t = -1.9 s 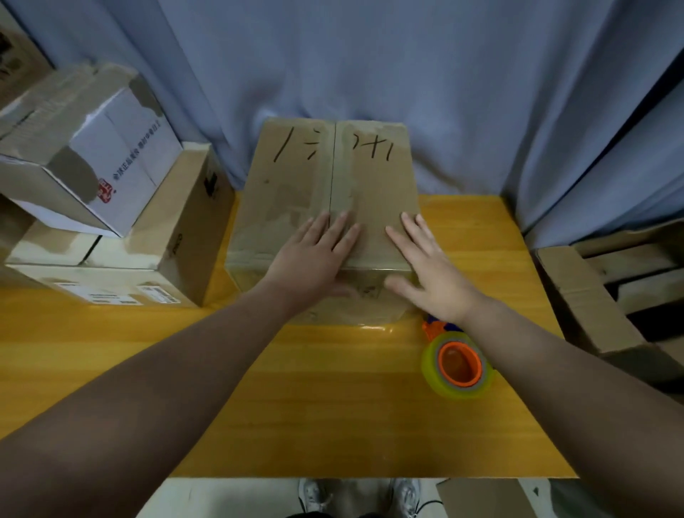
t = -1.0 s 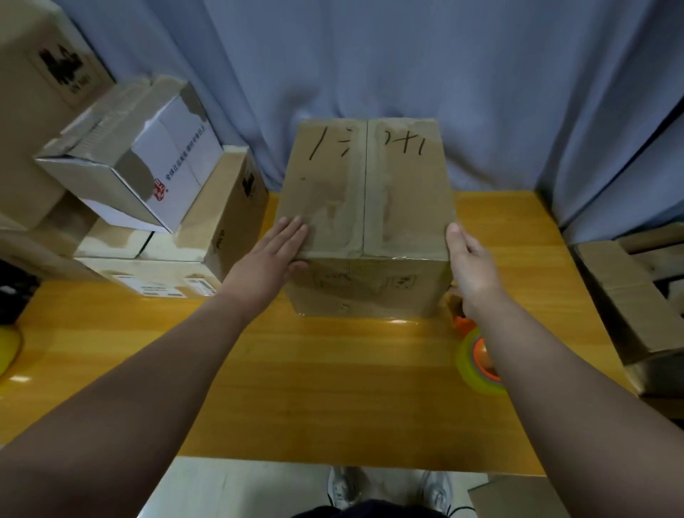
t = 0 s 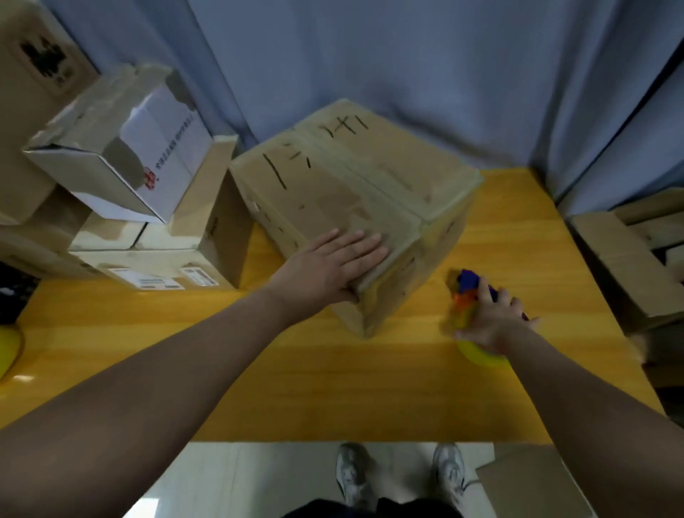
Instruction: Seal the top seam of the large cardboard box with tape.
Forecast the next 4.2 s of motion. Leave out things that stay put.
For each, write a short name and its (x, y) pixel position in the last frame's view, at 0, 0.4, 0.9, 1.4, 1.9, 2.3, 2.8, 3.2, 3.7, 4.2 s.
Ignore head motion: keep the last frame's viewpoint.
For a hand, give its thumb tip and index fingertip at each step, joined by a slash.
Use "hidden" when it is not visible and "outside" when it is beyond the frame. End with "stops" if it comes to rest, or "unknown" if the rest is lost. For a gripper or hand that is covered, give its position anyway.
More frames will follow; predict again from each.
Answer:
large brown cardboard box with handwriting: (355, 208) (399, 191) (412, 187) (514, 182) (549, 159) (537, 164) (498, 171) (460, 196) (454, 205) (447, 203)
blue and orange tape dispenser with tape roll: (478, 318) (521, 357) stops
left hand: (351, 296)/(383, 243) (479, 260)/(499, 219) (316, 207)/(312, 176) (435, 205)/(423, 173) (447, 187)/(425, 171) (336, 194)/(329, 194) (352, 194)/(357, 182) (386, 235)/(404, 207) (440, 254)/(419, 247) (485, 265)/(489, 212)
right hand: (442, 328)/(483, 275) (505, 286)/(520, 259) (518, 190)/(523, 180) (602, 180)/(641, 176) (532, 161)/(527, 154) (414, 193)/(404, 168) (424, 198)/(439, 170) (456, 273)/(444, 238) (495, 270)/(469, 251) (551, 355)/(542, 288)

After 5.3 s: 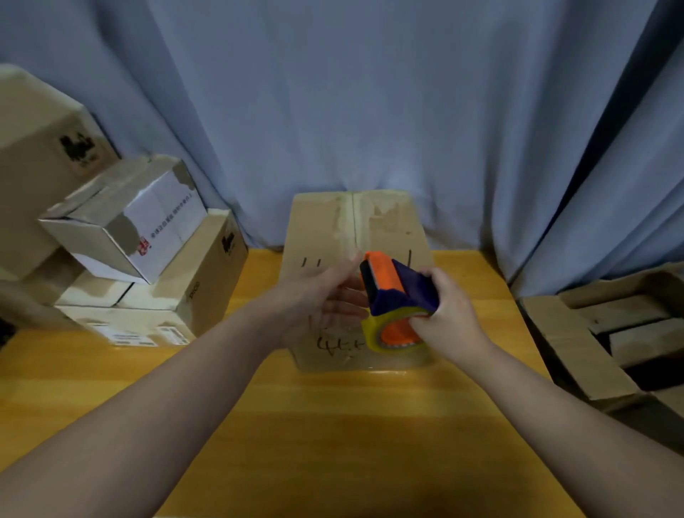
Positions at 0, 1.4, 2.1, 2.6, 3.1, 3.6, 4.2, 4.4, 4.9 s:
blue and orange tape dispenser with tape roll: (395, 304) (372, 298) (372, 304) (372, 304) (373, 305) (374, 305) (372, 304) (373, 306) (438, 297)
left hand: (362, 255)/(372, 291) (247, 294)/(221, 313) (272, 312)/(258, 338) (238, 285)/(226, 287) (266, 309)/(275, 301) (289, 331)/(304, 273) (302, 323)/(305, 285) (319, 330)/(303, 280) (315, 339)/(303, 280)
right hand: (408, 313)/(407, 283) (330, 302)/(313, 264) (332, 303)/(314, 273) (331, 305)/(315, 276) (332, 303)/(315, 276) (331, 302)/(316, 276) (330, 305)/(313, 279) (338, 321)/(322, 285) (417, 299)/(383, 277)

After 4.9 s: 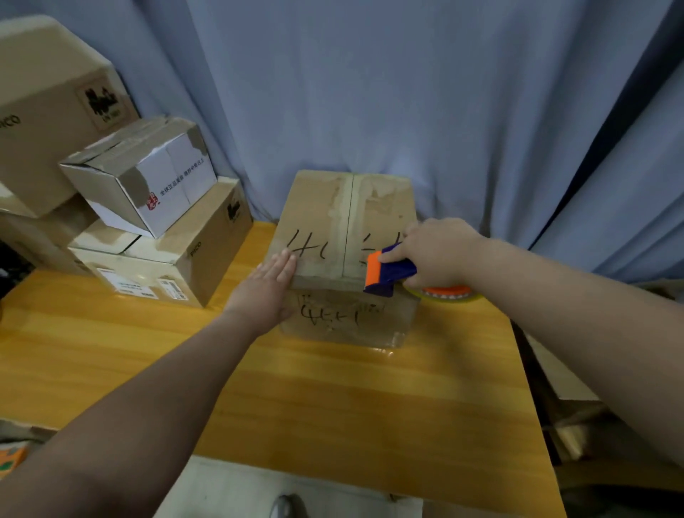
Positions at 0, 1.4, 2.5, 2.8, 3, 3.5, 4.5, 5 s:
large brown cardboard box with handwriting: (345, 254) (308, 245) (313, 247) (322, 253) (326, 252) (329, 251) (332, 246) (336, 252)
blue and orange tape dispenser with tape roll: (419, 278) (393, 276) (407, 295) (452, 297) (519, 316) (479, 337) (502, 388) (425, 396)
left hand: (298, 304)/(293, 247) (301, 297)/(306, 249) (345, 313)/(352, 262) (339, 307)/(350, 262) (351, 314)/(355, 263) (377, 301)/(372, 262) (397, 304)/(360, 269) (402, 302)/(360, 267)
right hand: (394, 273)/(366, 250) (370, 272)/(347, 249) (385, 288)/(370, 274) (414, 292)/(391, 262) (473, 307)/(443, 274) (448, 321)/(436, 313) (466, 367)/(467, 363) (428, 375)/(436, 379)

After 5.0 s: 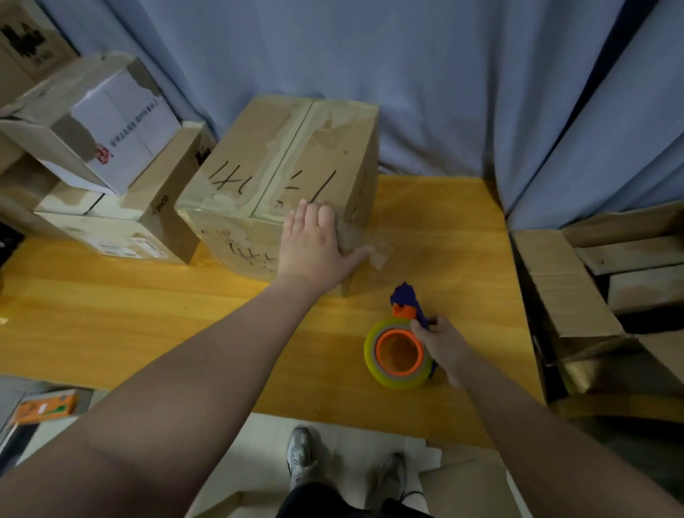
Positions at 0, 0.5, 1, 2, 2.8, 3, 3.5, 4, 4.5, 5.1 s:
large brown cardboard box with handwriting: (283, 190) (280, 189) (270, 188) (273, 184) (275, 183) (272, 181) (266, 186) (266, 182) (276, 182) (280, 180)
blue and orange tape dispenser with tape roll: (400, 342) (389, 359) stops
left hand: (369, 243)/(324, 208) (368, 245)/(331, 213) (329, 246)/(327, 202) (331, 261)/(329, 202) (325, 244)/(329, 198) (326, 244)/(330, 198) (325, 246)/(330, 198) (289, 243)/(296, 191) (250, 232)/(279, 198) (237, 193)/(251, 174)
right hand: (410, 319)/(421, 323) (361, 267)/(379, 221) (385, 260)/(386, 248) (354, 254)/(354, 262) (350, 269)/(347, 277) (339, 270)/(332, 278) (329, 281)/(336, 235) (320, 249)/(320, 193) (336, 234)/(334, 211) (228, 182)/(252, 161)

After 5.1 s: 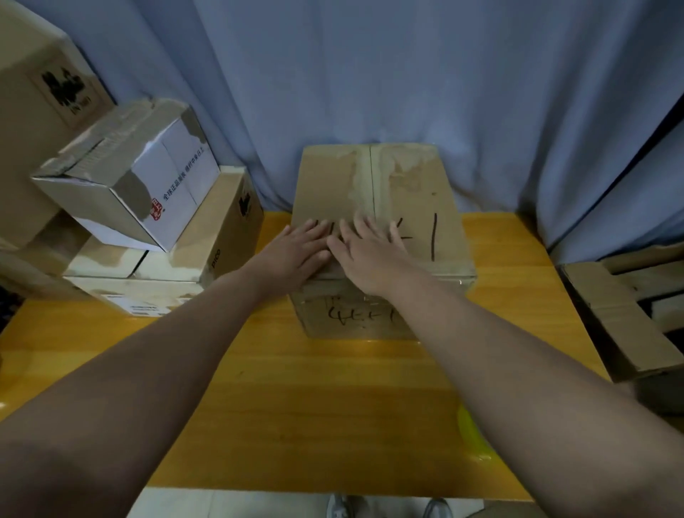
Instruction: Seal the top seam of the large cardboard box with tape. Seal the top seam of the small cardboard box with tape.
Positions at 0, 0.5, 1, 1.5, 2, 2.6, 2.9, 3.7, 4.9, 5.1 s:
large brown cardboard box with handwriting: (376, 235) (382, 233) (363, 235) (353, 234) (358, 236) (371, 237) (368, 250) (382, 247) (493, 225) (493, 225)
left hand: (332, 251)/(337, 227) (336, 295)/(332, 229) (428, 284)/(419, 232) (472, 273)/(463, 227) (393, 282)/(380, 243) (282, 296)/(312, 250) (324, 338)/(351, 289) (319, 271)/(293, 227) (309, 241)/(297, 223) (186, 241)/(165, 210)
right hand: (329, 241)/(339, 215) (334, 298)/(334, 234) (435, 298)/(428, 241) (466, 240)/(452, 234) (465, 246)/(481, 228) (462, 238)/(450, 281) (464, 240)/(517, 261) (489, 246)/(503, 231) (357, 227)/(347, 217) (260, 227)/(253, 220)

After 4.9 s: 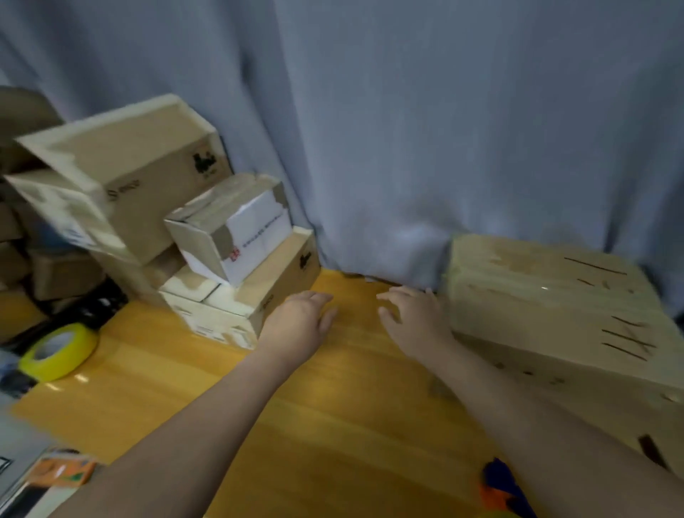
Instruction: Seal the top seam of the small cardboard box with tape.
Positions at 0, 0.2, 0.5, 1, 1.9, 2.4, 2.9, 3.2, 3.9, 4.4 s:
blue and orange tape dispenser with tape roll: (502, 491) (502, 491) (502, 491) (502, 491) (502, 491) outside (418, 456) (330, 349) (286, 338) (313, 362)
small white and brown cardboard box: (232, 228) (232, 228) (233, 225) (227, 225) (344, 391) (354, 392) (340, 390) (329, 399) stops
left hand: (336, 305)/(332, 287) (245, 284)/(237, 258) (217, 233)/(189, 194) (220, 237)/(202, 188) (292, 418)/(333, 367) (348, 428)/(358, 359) (332, 344)/(340, 335) (307, 287)/(321, 330) (300, 293)/(286, 307) (262, 322)/(248, 336)
right hand: (380, 302)/(376, 291) (302, 284)/(299, 277) (251, 268)/(252, 262) (261, 261)/(264, 256) (389, 379)/(405, 392) outside/(518, 460) (438, 456)/(437, 406) (362, 361)/(373, 297) (316, 354)/(320, 278) (322, 364)/(325, 316)

